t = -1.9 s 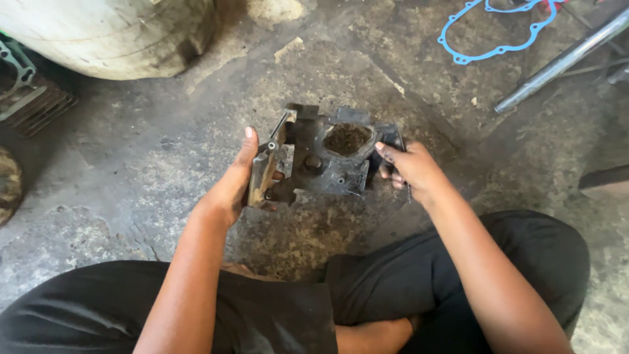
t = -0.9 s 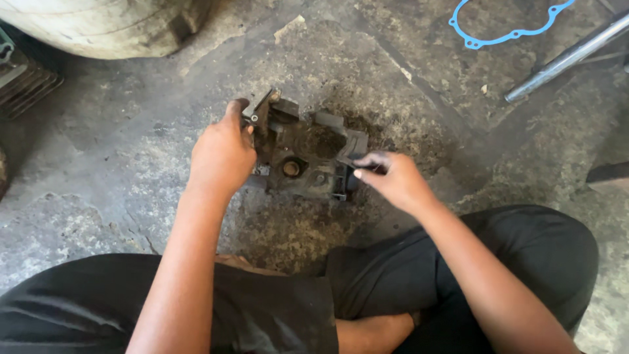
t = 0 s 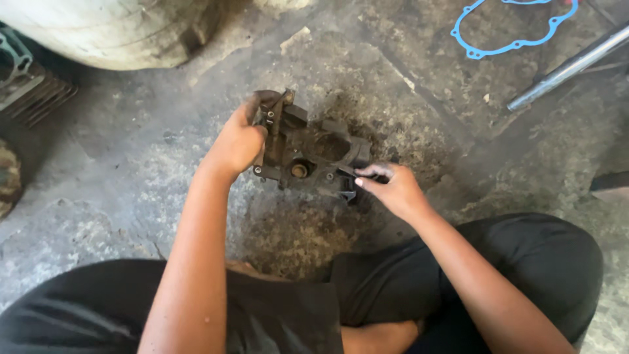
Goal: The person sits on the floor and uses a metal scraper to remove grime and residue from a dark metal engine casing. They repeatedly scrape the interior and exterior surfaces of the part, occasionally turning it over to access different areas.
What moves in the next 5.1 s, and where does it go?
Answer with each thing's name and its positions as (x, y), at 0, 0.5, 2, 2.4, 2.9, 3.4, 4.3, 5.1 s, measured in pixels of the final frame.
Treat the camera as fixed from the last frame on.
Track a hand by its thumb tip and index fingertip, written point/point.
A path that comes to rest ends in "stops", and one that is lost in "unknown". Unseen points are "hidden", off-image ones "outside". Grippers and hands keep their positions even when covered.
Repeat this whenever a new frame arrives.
flat metal scraper: (364, 176) (368, 172) (368, 170) (377, 167) (357, 185) (352, 181) (375, 182) (368, 177)
left hand: (261, 132)/(275, 96) (268, 108)/(268, 90) (273, 116)/(268, 94) (263, 132)/(255, 110) (263, 135)/(255, 116) (267, 134)/(263, 111) (278, 128)/(272, 111) (278, 130)/(272, 114)
right hand: (359, 182)/(361, 173) (362, 180)/(365, 171) (365, 178)/(362, 172) (371, 171)/(370, 170) (351, 189)/(350, 179) (350, 189)/(348, 180) (371, 190)/(373, 180) (364, 184)/(364, 180)

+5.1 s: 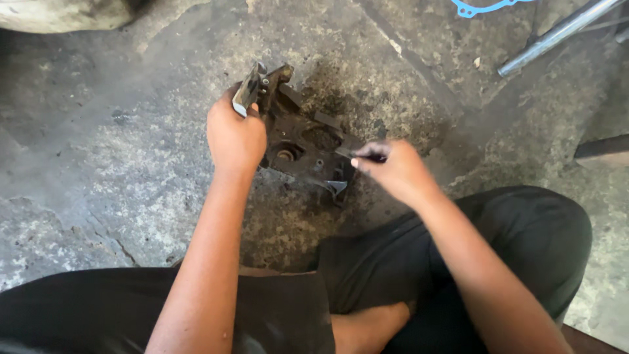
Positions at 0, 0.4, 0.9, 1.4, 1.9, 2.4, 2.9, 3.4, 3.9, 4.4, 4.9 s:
flat metal scraper: (361, 155) (360, 159) (356, 173) (355, 163) (360, 161) (355, 162) (408, 131) (372, 149) (374, 144) (365, 151) (366, 146)
left hand: (253, 106)/(245, 85) (255, 101)/(244, 84) (260, 114)/(252, 98) (251, 105)/(243, 84) (250, 107)/(240, 87) (250, 104)/(238, 85) (246, 108)/(236, 91) (254, 101)/(245, 84) (252, 106)/(242, 90) (253, 105)/(247, 87) (255, 105)/(247, 84)
right hand: (356, 164)/(356, 158) (359, 161)/(357, 163) (353, 174)/(352, 172) (353, 164)/(352, 163) (351, 163)/(352, 165) (349, 165)/(349, 164) (393, 129)/(394, 134) (363, 155)/(379, 147) (368, 151)/(369, 134) (355, 156)/(361, 150) (355, 150)/(357, 146)

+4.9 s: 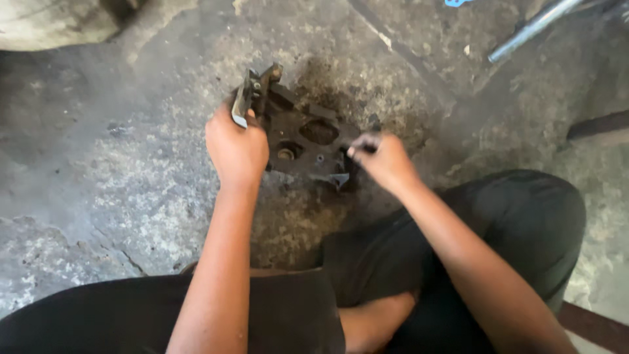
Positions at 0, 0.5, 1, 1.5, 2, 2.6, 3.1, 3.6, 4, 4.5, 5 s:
dark metal engine casing: (295, 134) (295, 138) (294, 139) (293, 140) (293, 140) (292, 145) (293, 150) (301, 162) stops
flat metal scraper: (362, 148) (365, 145) (357, 152) (350, 154) (356, 152) (354, 141) (327, 157) (390, 80) (335, 152) (338, 148) (340, 149)
left hand: (250, 116)/(241, 96) (250, 117)/(241, 101) (249, 114)/(240, 96) (249, 113)/(240, 96) (250, 113)/(242, 96) (253, 111)/(247, 96) (263, 113)/(258, 98) (273, 122)/(268, 104) (265, 118)/(259, 99) (267, 119)/(265, 102) (268, 122)/(263, 105)
right hand: (351, 153)/(353, 148) (356, 151)/(357, 144) (351, 161)/(350, 152) (352, 169)/(349, 156) (357, 168)/(356, 153) (351, 152)/(353, 130) (322, 166)/(326, 150) (368, 93)/(383, 84) (339, 162)/(338, 144) (341, 164)/(330, 157) (342, 159)/(338, 148)

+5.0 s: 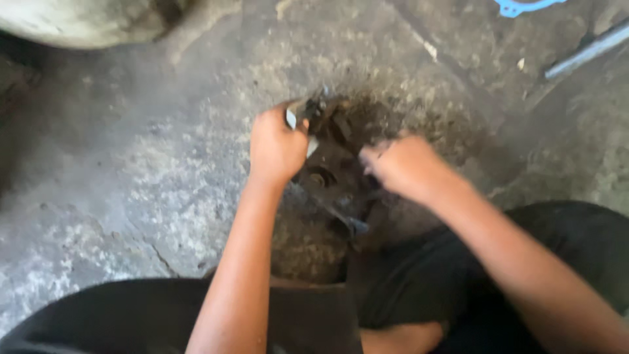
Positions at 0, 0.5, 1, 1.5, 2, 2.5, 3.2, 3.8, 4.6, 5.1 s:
dark metal engine casing: (330, 165) (328, 165) (330, 165) (330, 165) (328, 165) (329, 165) (327, 164) (333, 163) (332, 144) (348, 132)
flat metal scraper: (374, 155) (385, 153) (385, 144) (394, 141) (372, 146) (385, 143) (380, 131) (388, 142) (416, 92) (425, 104)
left hand: (304, 123)/(300, 105) (302, 120)/(300, 100) (302, 120)/(301, 103) (302, 119)/(299, 103) (300, 119)/(297, 104) (302, 118)/(299, 102) (300, 116)/(296, 101) (307, 117)/(303, 100) (298, 104)/(293, 88) (265, 87)/(263, 63)
right hand: (375, 166)/(372, 154) (377, 168)/(372, 158) (379, 164)/(367, 154) (374, 160)/(364, 154) (367, 151)/(362, 149) (367, 160)/(364, 158) (348, 162)/(345, 162) (365, 158)/(364, 157) (425, 104)/(427, 91) (448, 104)/(414, 105)

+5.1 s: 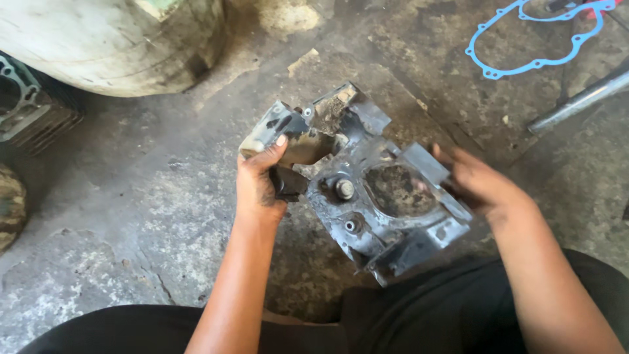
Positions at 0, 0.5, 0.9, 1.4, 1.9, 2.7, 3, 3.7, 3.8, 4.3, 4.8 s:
dark metal engine casing: (354, 179) (355, 159) (366, 167) (367, 164) (276, 93) (302, 119) (294, 155) (318, 129) (323, 127) (339, 127) (325, 115)
flat metal scraper: (425, 157) (433, 170) (429, 164) (462, 128) (511, 101) (501, 100) (409, 166) (361, 199) (362, 198) (359, 186) (362, 168)
left hand: (285, 140)/(284, 121) (279, 134)/(283, 126) (306, 163)/(304, 145) (302, 164)/(301, 160) (238, 132)/(232, 104) (247, 156)/(247, 117) (240, 174)/(240, 176) (275, 185)/(279, 183) (280, 185)/(282, 184) (291, 186)/(294, 187) (297, 189)/(299, 186)
right hand: (442, 159)/(415, 157) (415, 176)/(407, 165) (418, 181)/(415, 151) (460, 118)/(470, 122) (519, 87)/(512, 103) (498, 91)/(507, 106) (409, 174)/(394, 165) (366, 206)/(355, 192) (361, 208)/(356, 192) (355, 194)/(357, 186) (363, 178)/(363, 163)

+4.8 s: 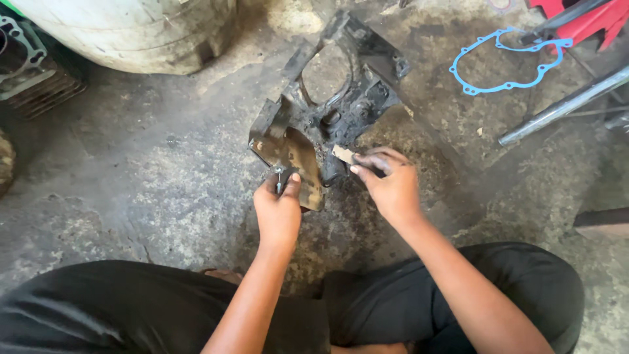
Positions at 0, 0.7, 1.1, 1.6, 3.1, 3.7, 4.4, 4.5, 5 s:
dark metal engine casing: (327, 111) (330, 115) (333, 118) (334, 121) (343, 114) (337, 113) (336, 114) (337, 110) (315, 115)
flat metal scraper: (356, 161) (364, 159) (356, 168) (360, 163) (374, 156) (380, 151) (381, 151) (382, 149) (386, 153)
left hand: (296, 176)/(297, 174) (298, 177)/(299, 176) (297, 176)/(296, 176) (305, 182)/(305, 183) (311, 183)/(308, 192) (308, 181)/(308, 188) (306, 183)/(302, 191) (307, 182)/(301, 193) (284, 175)/(283, 177)
right hand: (356, 171)/(357, 157) (361, 167)/(371, 148) (351, 171)/(367, 180) (351, 168)/(361, 166) (364, 163)/(371, 161) (369, 157)/(378, 158) (372, 157)/(380, 156) (372, 157)/(383, 157) (378, 161)/(386, 155)

